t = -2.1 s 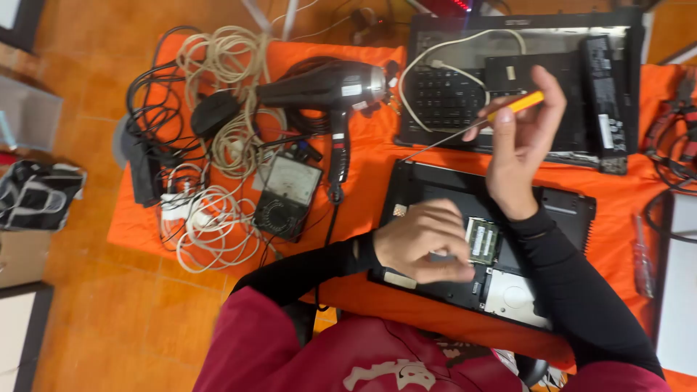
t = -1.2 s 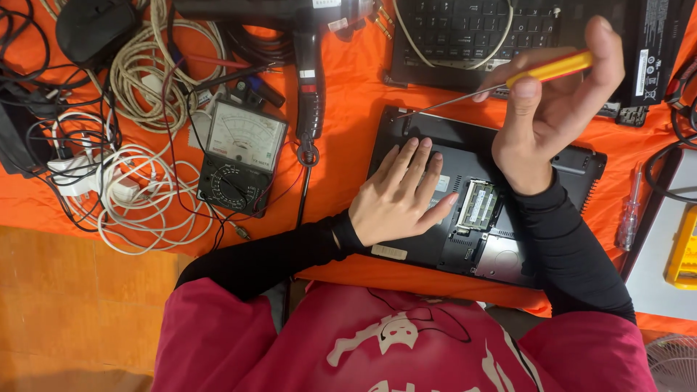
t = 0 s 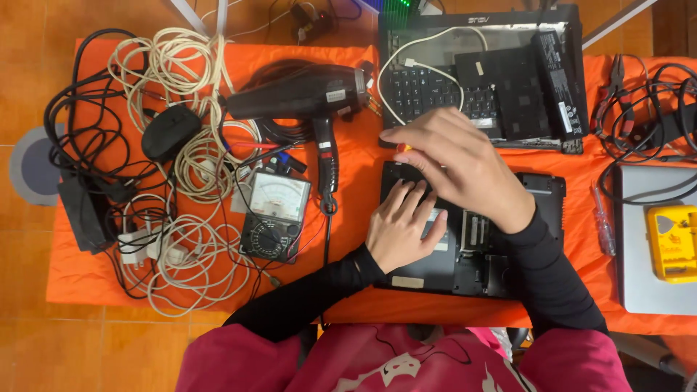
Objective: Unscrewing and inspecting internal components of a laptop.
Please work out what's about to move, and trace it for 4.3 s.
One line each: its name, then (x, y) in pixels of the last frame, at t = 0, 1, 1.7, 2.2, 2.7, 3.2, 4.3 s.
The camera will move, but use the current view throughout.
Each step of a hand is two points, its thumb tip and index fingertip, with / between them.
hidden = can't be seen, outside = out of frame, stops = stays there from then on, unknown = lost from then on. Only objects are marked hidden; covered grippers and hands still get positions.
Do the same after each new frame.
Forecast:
yellow and red handled screwdriver: (402, 150) (396, 167) (398, 170) (402, 164) (439, 165) (431, 162) (428, 164)
left hand: (442, 214)/(432, 192) (441, 216)/(438, 201) (442, 215)/(434, 212) (439, 214)/(427, 218) (438, 216)/(431, 214) stops
right hand: (399, 159)/(390, 132) (393, 170)/(386, 153) (397, 179)/(379, 158) (410, 166)/(386, 147) (452, 167)/(442, 138) (445, 159)/(441, 134) (426, 169)/(425, 150)

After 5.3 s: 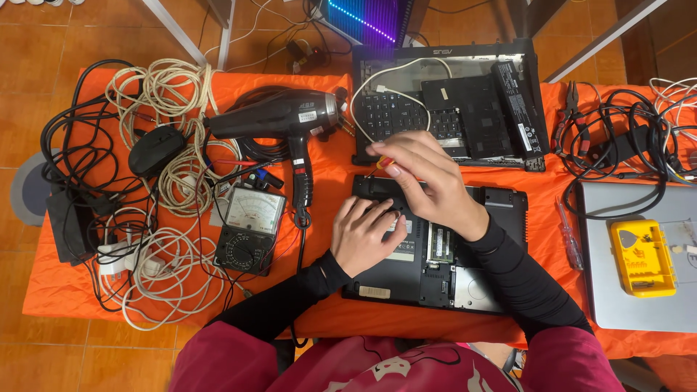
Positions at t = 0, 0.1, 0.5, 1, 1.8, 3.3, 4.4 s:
right hand: (386, 168)/(378, 148) (383, 169)/(377, 148) (379, 165)/(372, 145) (374, 171)/(369, 151) (380, 165)/(372, 144) (373, 176)/(368, 162) (374, 175)/(369, 158)

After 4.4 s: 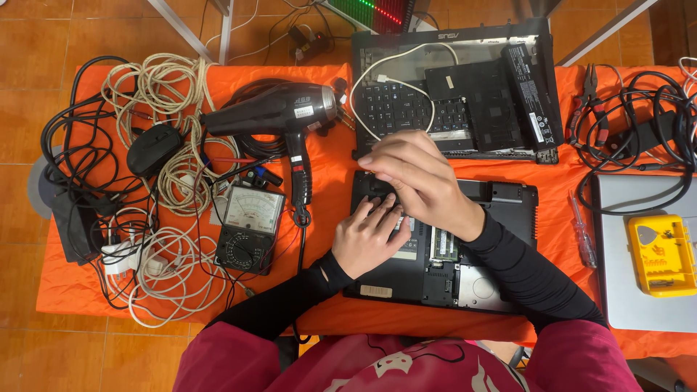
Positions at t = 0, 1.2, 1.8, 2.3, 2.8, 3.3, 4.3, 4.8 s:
yellow and red handled screwdriver: (368, 172) (371, 172) (384, 169) (389, 169) (392, 169) (383, 169) (382, 175) (390, 171)
right hand: (373, 177)/(366, 160) (374, 180)/(366, 165) (370, 182)/(362, 165) (369, 188)/(363, 172) stops

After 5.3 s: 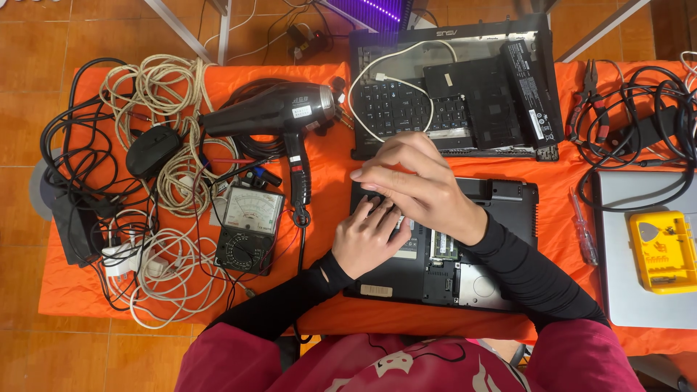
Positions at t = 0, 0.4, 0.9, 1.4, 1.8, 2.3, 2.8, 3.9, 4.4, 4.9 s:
yellow and red handled screwdriver: (388, 172) (388, 172) (390, 171) (389, 171) (380, 176) (377, 176) stops

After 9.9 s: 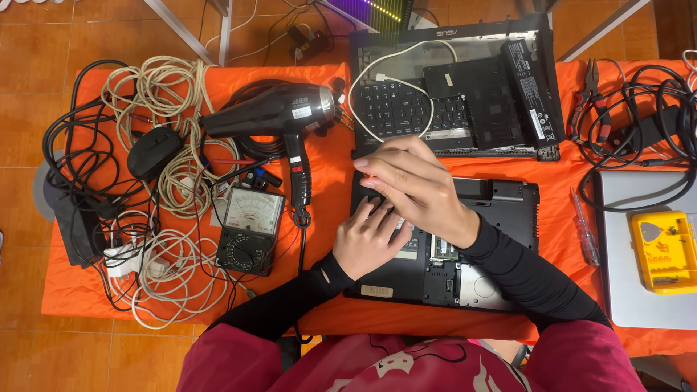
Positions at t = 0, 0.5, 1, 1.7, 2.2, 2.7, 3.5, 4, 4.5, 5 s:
yellow and red handled screwdriver: (372, 176) (373, 177) (375, 178) (369, 175) (371, 178) (371, 179) (483, 146) (602, 122) (635, 136) (616, 101)
left hand: (406, 220)/(395, 210) (406, 221)/(396, 209) (407, 220)/(396, 208) (405, 221)/(394, 211) (405, 220)/(395, 207) (405, 220)/(395, 211) (399, 240)/(392, 212) (363, 243)/(340, 212) (365, 249)/(346, 216) (365, 252)/(337, 217)
right hand: (365, 188)/(360, 166) (363, 188)/(360, 167) (364, 190)/(361, 169) (365, 187)/(362, 164) (364, 190)/(361, 172) (362, 189)/(359, 166) (465, 145)/(487, 98) (590, 110)/(660, 53) (623, 129)/(676, 76) (623, 79)/(675, 33)

